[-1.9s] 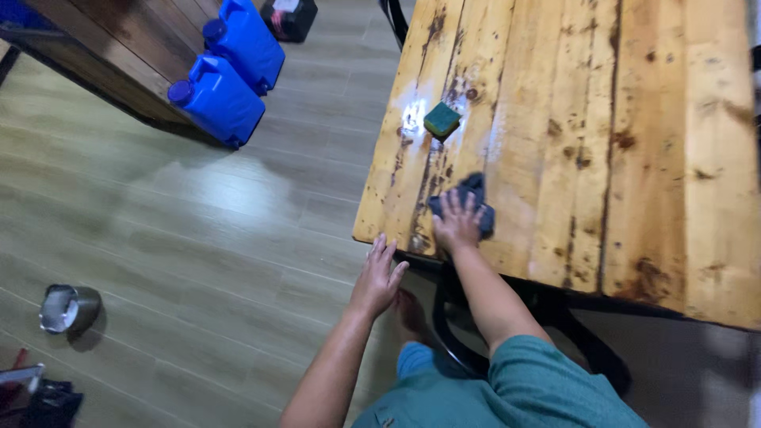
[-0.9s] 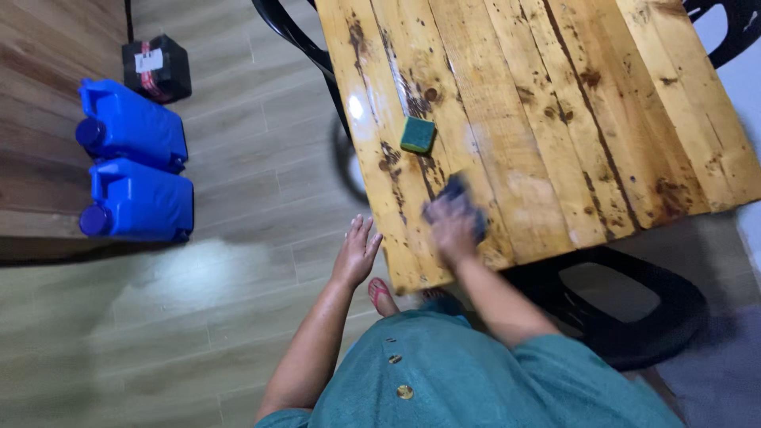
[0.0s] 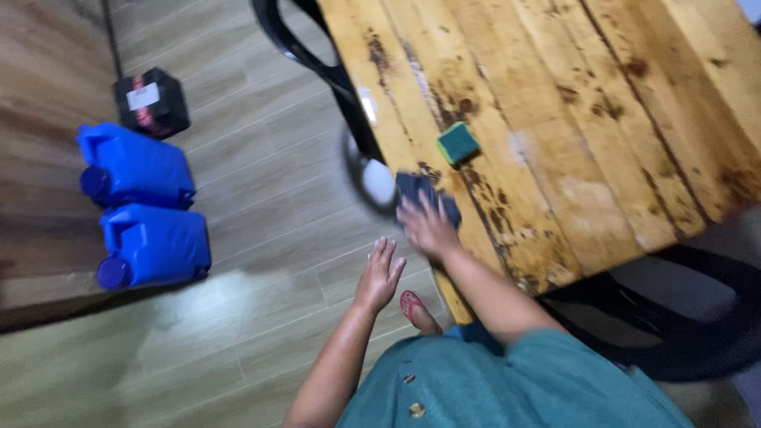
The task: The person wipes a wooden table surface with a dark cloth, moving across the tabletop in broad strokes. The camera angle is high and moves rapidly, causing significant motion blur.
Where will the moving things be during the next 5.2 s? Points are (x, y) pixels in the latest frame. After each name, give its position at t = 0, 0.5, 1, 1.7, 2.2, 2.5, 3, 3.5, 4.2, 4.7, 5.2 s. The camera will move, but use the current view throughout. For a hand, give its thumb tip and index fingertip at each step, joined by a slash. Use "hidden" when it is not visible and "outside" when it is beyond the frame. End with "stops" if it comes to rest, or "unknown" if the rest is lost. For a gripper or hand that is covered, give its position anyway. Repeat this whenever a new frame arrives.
dark blue-gray cloth: (426, 202) (623, 198) (551, 257) (472, 142) (659, 143) (562, 201) (571, 176) (541, 183) (522, 113) (377, 54) (394, 48)
green and yellow sponge: (457, 144) (457, 144) (458, 147) (447, 222) (464, 212) stops
left hand: (404, 262)/(393, 243) (457, 216)/(436, 185) (470, 162)/(452, 123) (465, 232)/(439, 195) (491, 221)/(468, 183) (494, 223)/(469, 187) (455, 228)/(429, 194) (355, 241)/(337, 208) (347, 122)/(344, 93) (353, 37)/(350, 22) outside
right hand: (408, 234)/(399, 213) (584, 198)/(597, 173) (541, 288)/(525, 267) (455, 166)/(445, 145) (619, 138)/(632, 113) (542, 228)/(536, 203) (546, 183)/(555, 157) (514, 184)/(528, 159) (496, 105)/(517, 84) (359, 78)/(355, 58) (362, 59)/(372, 38)

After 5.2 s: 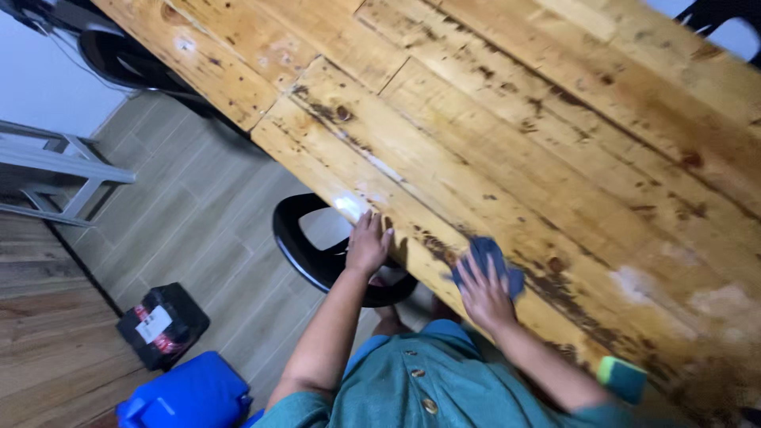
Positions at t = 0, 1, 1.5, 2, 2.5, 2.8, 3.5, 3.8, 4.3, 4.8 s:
dark blue-gray cloth: (489, 267) (524, 240) (449, 193) (668, 276) (554, 187) (738, 297) (543, 102) (740, 214) (695, 296) (557, 231)
left hand: (389, 232)/(376, 214) (368, 221)/(361, 198) (395, 217)/(385, 196) (435, 210)/(423, 189) (454, 204)/(441, 183) (471, 197)/(459, 177) (468, 197)/(459, 172) (471, 200)/(462, 174) (473, 204)/(460, 175) (461, 217)/(450, 190)
right hand: (459, 290)/(456, 263) (492, 224)/(507, 206) (420, 213)/(419, 191) (653, 235)/(684, 230) (533, 193)/(530, 173) outside (538, 118)/(529, 95) (722, 198)/(750, 185) (704, 288)/(735, 285) (541, 246)/(539, 225)

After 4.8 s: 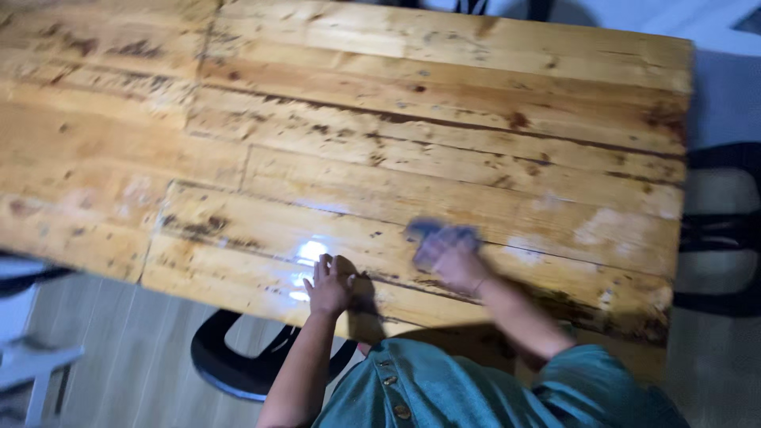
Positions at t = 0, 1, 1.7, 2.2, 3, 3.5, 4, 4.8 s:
dark blue-gray cloth: (441, 243) (401, 209) (401, 301) (250, 270) (301, 249) (119, 252) (213, 272) (131, 175)
left hand: (353, 276)/(333, 255) (317, 298)/(304, 284) (190, 375)/(181, 352) (115, 353)/(109, 335) (96, 257)/(98, 243) (93, 237)/(101, 223) (89, 237)/(102, 217) (91, 185)/(97, 174)
right hand: (435, 262)/(425, 245) (381, 229)/(376, 208) (380, 295)/(395, 275) (226, 281)/(230, 259) (283, 240)/(297, 223) (108, 269)/(106, 251) (197, 256)/(211, 236) (133, 160)/(137, 146)

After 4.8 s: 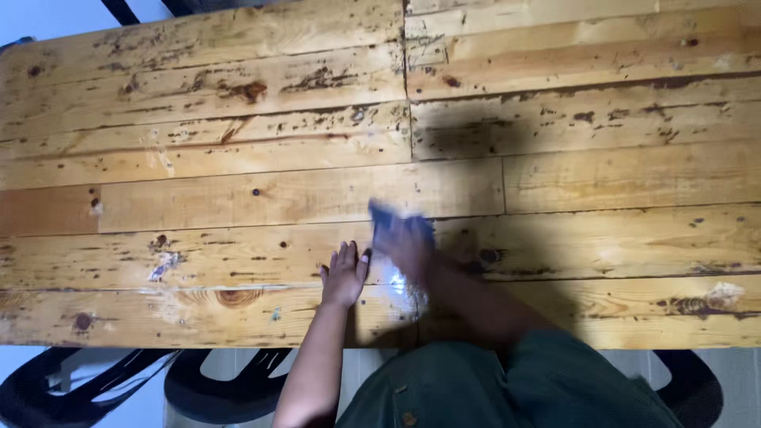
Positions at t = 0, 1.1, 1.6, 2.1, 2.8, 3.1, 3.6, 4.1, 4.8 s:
dark blue-gray cloth: (401, 232) (363, 140) (618, 177) (406, 260) (428, 311) (560, 298) (507, 297) (495, 296) (474, 289)
left hand: (367, 257)/(352, 241) (372, 259)/(355, 239) (375, 265)/(357, 244) (360, 280)/(350, 263) (345, 330)/(335, 314) stops
right hand: (400, 214)/(396, 197) (362, 152)/(350, 143) (589, 170)/(609, 152) (393, 290)/(390, 266) (422, 328)/(411, 310) (532, 303)/(538, 283) (491, 298)/(485, 277) (466, 304)/(467, 284) (453, 290)/(459, 271)

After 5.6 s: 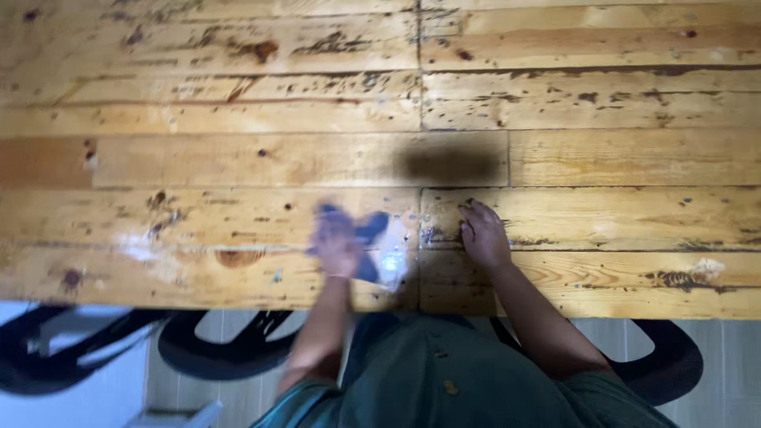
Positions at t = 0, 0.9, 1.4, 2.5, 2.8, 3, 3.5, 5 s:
dark blue-gray cloth: (348, 240) (236, 226) (340, 197) (319, 208) (179, 238) (269, 223) (164, 265) (524, 250)
left hand: (361, 242)/(344, 216) (254, 222)/(259, 205) (338, 200)/(340, 185) (328, 223)/(336, 200) (209, 223)/(184, 209) (285, 227)/(269, 202) (186, 254)/(170, 245) (352, 238)/(343, 206)
right hand: (464, 225)/(463, 208) (400, 228)/(404, 204) (389, 240)/(397, 208) (393, 235)/(397, 203) (392, 240)/(396, 206) (391, 242)/(396, 209) (391, 245)/(397, 211) (493, 242)/(508, 231)

